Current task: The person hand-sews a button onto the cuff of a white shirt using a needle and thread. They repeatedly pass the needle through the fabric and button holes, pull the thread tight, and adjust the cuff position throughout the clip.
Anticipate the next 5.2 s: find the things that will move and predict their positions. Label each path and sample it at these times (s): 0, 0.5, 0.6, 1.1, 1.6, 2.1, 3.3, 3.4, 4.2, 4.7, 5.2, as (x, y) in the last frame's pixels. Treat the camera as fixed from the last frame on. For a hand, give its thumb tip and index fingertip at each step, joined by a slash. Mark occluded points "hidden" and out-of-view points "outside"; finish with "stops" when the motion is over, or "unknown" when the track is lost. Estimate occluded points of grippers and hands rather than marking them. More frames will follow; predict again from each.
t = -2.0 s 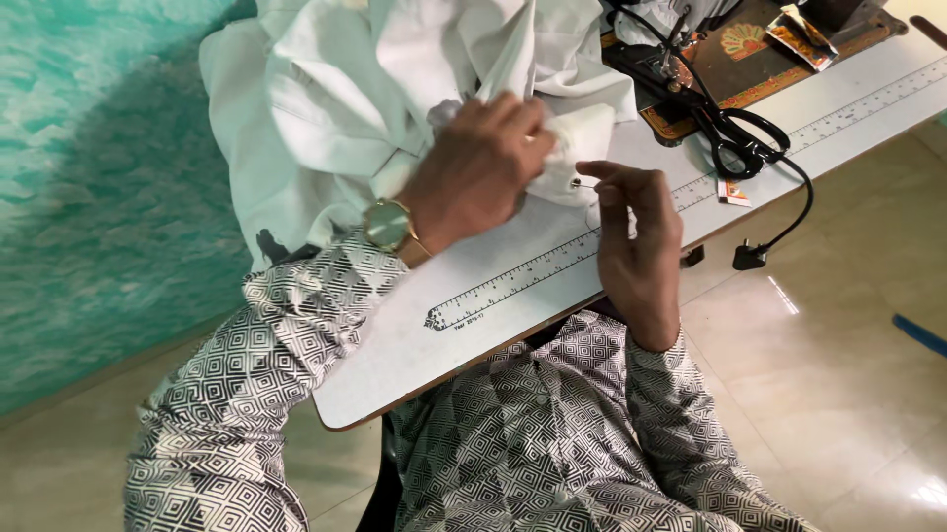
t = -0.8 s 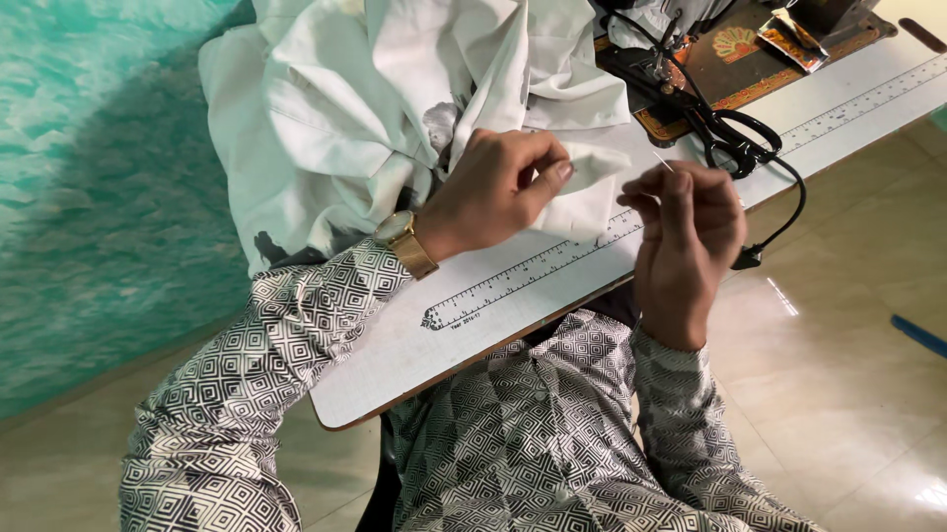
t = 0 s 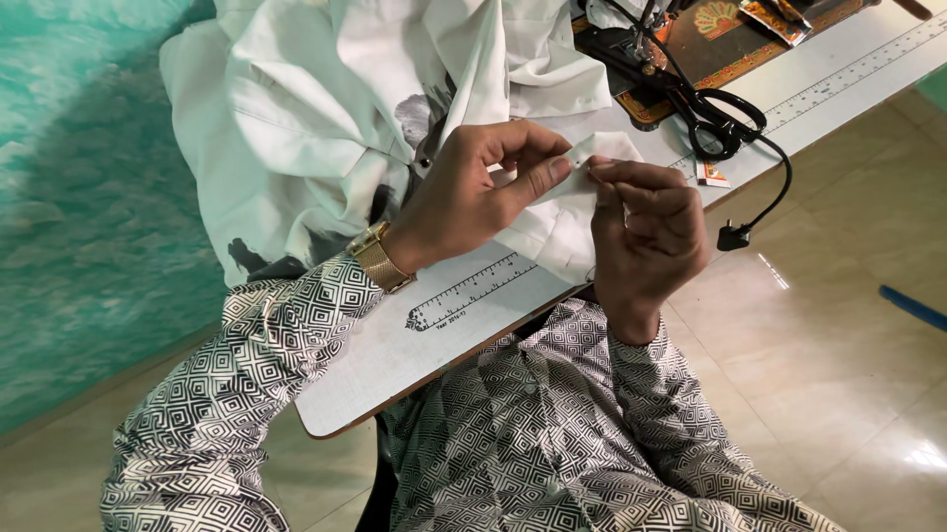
threaded sewing needle: (599, 166) (597, 168) (593, 170) (591, 177) (589, 174) hidden hidden hidden hidden hidden (605, 187)
left hand: (566, 173)/(570, 160) (567, 175)/(570, 161) (565, 175)/(570, 163) (565, 174)/(570, 166) (566, 176)/(570, 169) (552, 177)/(570, 167) (556, 193)/(569, 174) (556, 195)/(570, 173) (555, 192)/(572, 170) (558, 194)/(575, 170) (570, 201)/(584, 160)
right hand: (602, 180)/(625, 201) (600, 182)/(622, 200) (597, 184)/(617, 200) (598, 183)/(618, 204) (601, 180)/(625, 199) (604, 186)/(630, 206) (609, 192)/(641, 209) (610, 192)/(643, 211) (612, 192)/(637, 209) (604, 188)/(632, 213) (626, 182)/(663, 213)

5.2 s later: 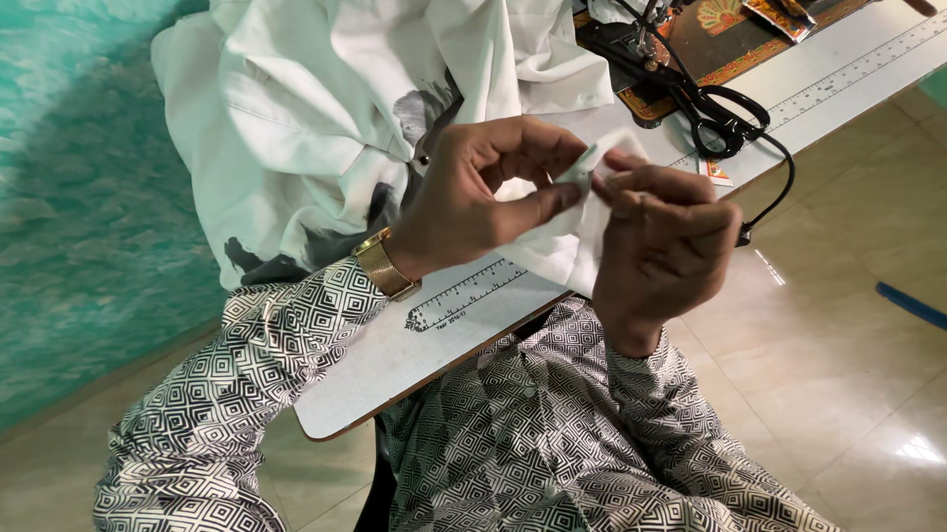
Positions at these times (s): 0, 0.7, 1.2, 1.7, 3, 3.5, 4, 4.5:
threaded sewing needle: (602, 185) (619, 171) (610, 172) (600, 179) (598, 183) (592, 195) hidden hidden
left hand: (567, 199)/(582, 158) (578, 184)/(578, 136) (572, 189)/(593, 145) (569, 190)/(586, 145) (550, 166)/(563, 94) (557, 191)/(552, 100) (564, 203)/(556, 108) (564, 194)/(572, 159)
right hand: (623, 180)/(660, 211) (642, 176)/(676, 202) (629, 180)/(663, 202) (614, 175)/(651, 203) (611, 176)/(641, 209) (601, 191)/(636, 222) (596, 195)/(623, 218) (579, 209)/(598, 212)

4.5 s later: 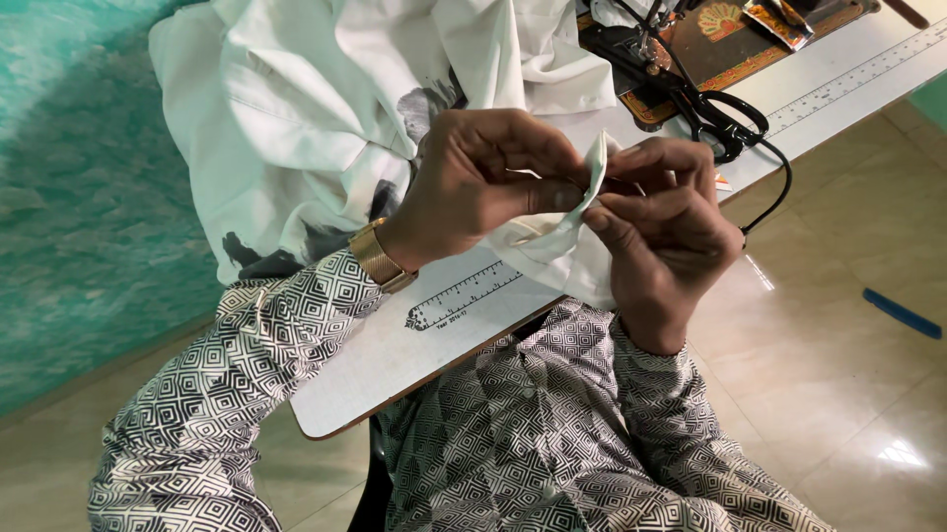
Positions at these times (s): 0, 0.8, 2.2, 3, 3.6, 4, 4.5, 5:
threaded sewing needle: hidden (568, 182) hidden hidden hidden hidden (589, 248) (592, 244)
left hand: (570, 194)/(578, 159) (549, 181)/(546, 176) (551, 158)/(544, 142) (596, 265)/(612, 257) (595, 272)/(607, 263) (578, 268)/(592, 252) (576, 243)/(588, 214) (567, 227)/(590, 198)
right hand: (584, 209)/(604, 213) (611, 194)/(620, 193) (601, 235)/(616, 223) (609, 275)/(637, 279) (612, 278)/(635, 283) (624, 264)/(633, 270) (607, 254)/(619, 243) (618, 250)/(607, 249)

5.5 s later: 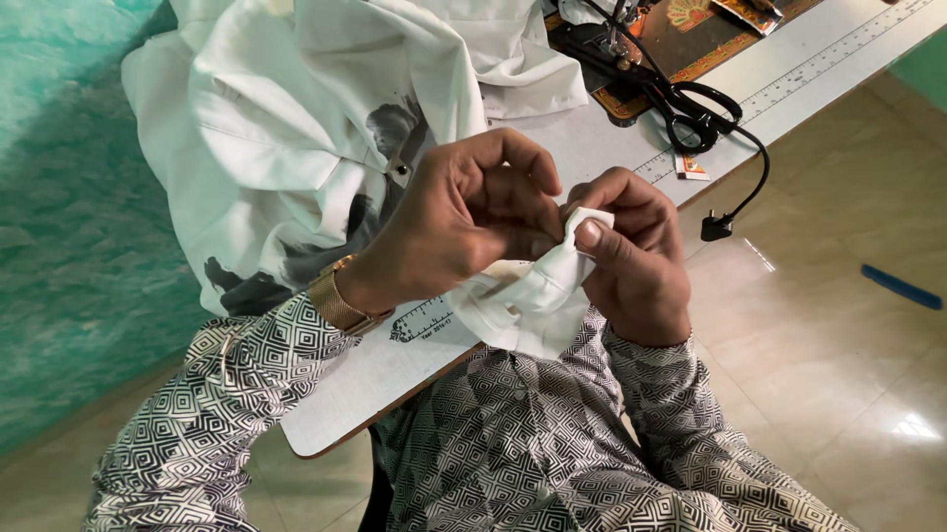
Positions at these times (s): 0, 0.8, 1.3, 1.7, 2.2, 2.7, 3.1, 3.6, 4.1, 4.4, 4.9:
threaded sewing needle: hidden hidden (506, 188) (539, 190) (541, 196) hidden hidden hidden hidden hidden hidden
left hand: (551, 240)/(553, 185) (555, 231)/(553, 216) (509, 185)/(502, 168) (543, 203)/(531, 158) (539, 204)/(535, 154) (536, 202)/(536, 167) (557, 250)/(554, 213) (559, 271)/(540, 239) (557, 283)/(526, 242) (560, 279)/(530, 227) (566, 264)/(537, 178)
right hand: (590, 225)/(587, 220) (570, 206)/(582, 198) (571, 175)/(581, 177) (577, 183)/(596, 185) (573, 187)/(601, 190) (564, 208)/(573, 196) (580, 248)/(620, 267) (595, 264)/(700, 279) (584, 307)/(677, 332) (596, 290)/(682, 315) (591, 251)/(673, 259)

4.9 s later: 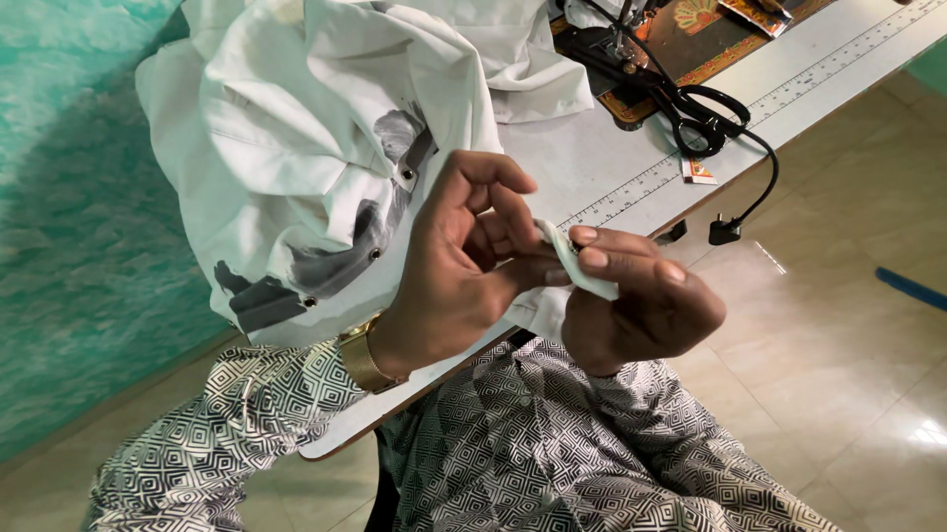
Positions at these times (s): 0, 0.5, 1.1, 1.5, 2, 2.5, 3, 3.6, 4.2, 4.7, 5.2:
white shirt: (368, 148) (365, 152) (361, 156) (352, 156) (352, 159) (351, 157) (351, 157) (355, 160) (363, 153) stops
threaded sewing needle: hidden hidden (429, 144) (467, 175) (525, 222) hidden hidden (567, 288) (575, 282) (595, 288) (559, 264)
left hand: (567, 270)/(538, 183) (546, 256)/(544, 245) (410, 114)/(419, 133) (481, 208)/(471, 205) (505, 235)/(501, 224) (538, 298)/(570, 272) (546, 316)/(565, 301) (547, 290)/(565, 254) (546, 287)/(558, 234) (566, 287)/(551, 230) (556, 268)/(552, 257)
right hand: (594, 256)/(675, 265) (580, 250)/(647, 211) (553, 256)/(603, 188) (523, 290)/(534, 247) (567, 262)/(565, 262) (564, 290)/(592, 291) (568, 294)/(596, 295) (609, 275)/(617, 246) (604, 268)/(610, 253) (583, 268)/(590, 242) (575, 243)/(607, 214)

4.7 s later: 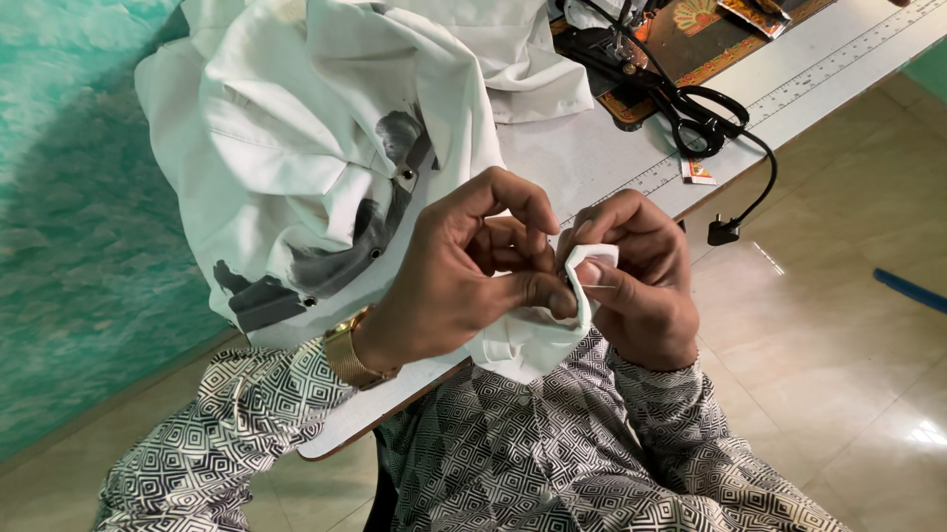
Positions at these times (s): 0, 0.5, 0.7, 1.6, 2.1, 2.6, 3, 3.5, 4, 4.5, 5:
white shirt: (365, 152) (367, 151) (369, 155) (368, 153) (363, 150) (364, 156) (365, 168) (364, 164) (361, 165) (358, 166) (356, 170)
threaded sewing needle: (596, 287) (561, 263) (556, 256) (538, 231) hidden hidden hidden hidden hidden (519, 356) (323, 317)
left hand: (567, 286)/(553, 229) (558, 267)/(555, 256) (539, 298)/(523, 297) (536, 246)/(521, 209) (541, 262)/(536, 236) (522, 370)/(511, 344) (514, 374)/(462, 350) (517, 383)/(458, 347) (525, 386)/(472, 331) (518, 362)/(508, 340) (347, 320)/(369, 319)
right hand: (585, 267)/(592, 242) (576, 242)/(608, 214) (562, 221)/(594, 196) (573, 222)/(592, 220) (565, 263)/(584, 249) (539, 379)/(571, 358) (546, 410)/(566, 378) (557, 412)/(555, 389) (549, 390)/(562, 372) (546, 355)/(542, 352) (529, 355)/(513, 354)

